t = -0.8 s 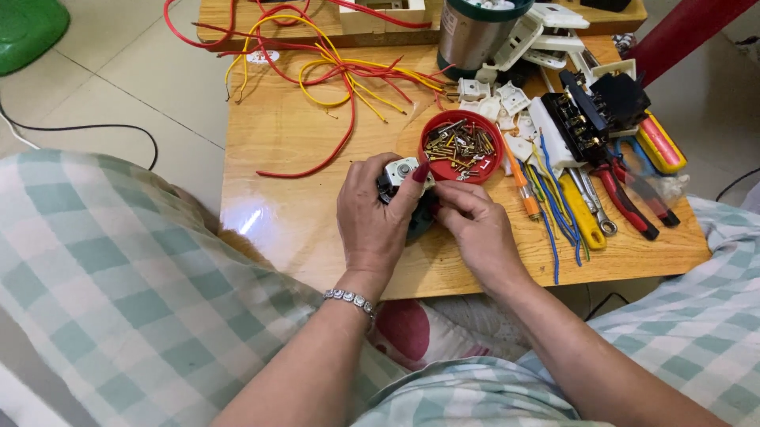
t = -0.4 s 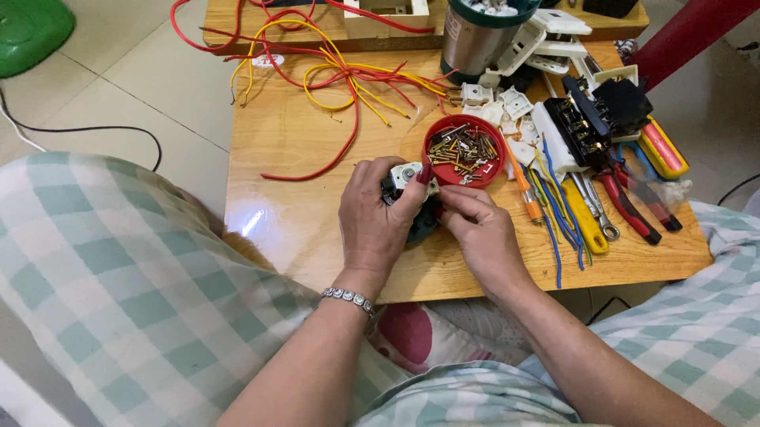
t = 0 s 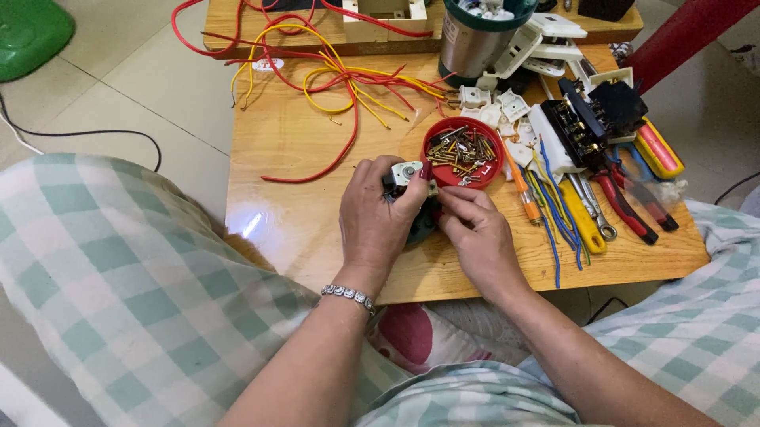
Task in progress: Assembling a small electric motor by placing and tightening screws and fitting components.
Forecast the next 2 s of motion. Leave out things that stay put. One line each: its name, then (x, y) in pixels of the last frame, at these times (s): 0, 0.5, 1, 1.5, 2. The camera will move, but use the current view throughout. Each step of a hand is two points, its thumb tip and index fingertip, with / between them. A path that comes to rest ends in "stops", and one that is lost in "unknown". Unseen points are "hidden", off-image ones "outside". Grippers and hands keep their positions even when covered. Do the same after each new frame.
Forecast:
left hand: (429, 174)/(406, 169) (434, 181)/(407, 174) (435, 178)/(410, 142) (359, 185)/(370, 172) (391, 203)/(389, 172)
right hand: (440, 221)/(433, 191) (440, 189)/(436, 177) (461, 191)/(446, 192) (414, 199)/(440, 140) (415, 206)/(427, 151)

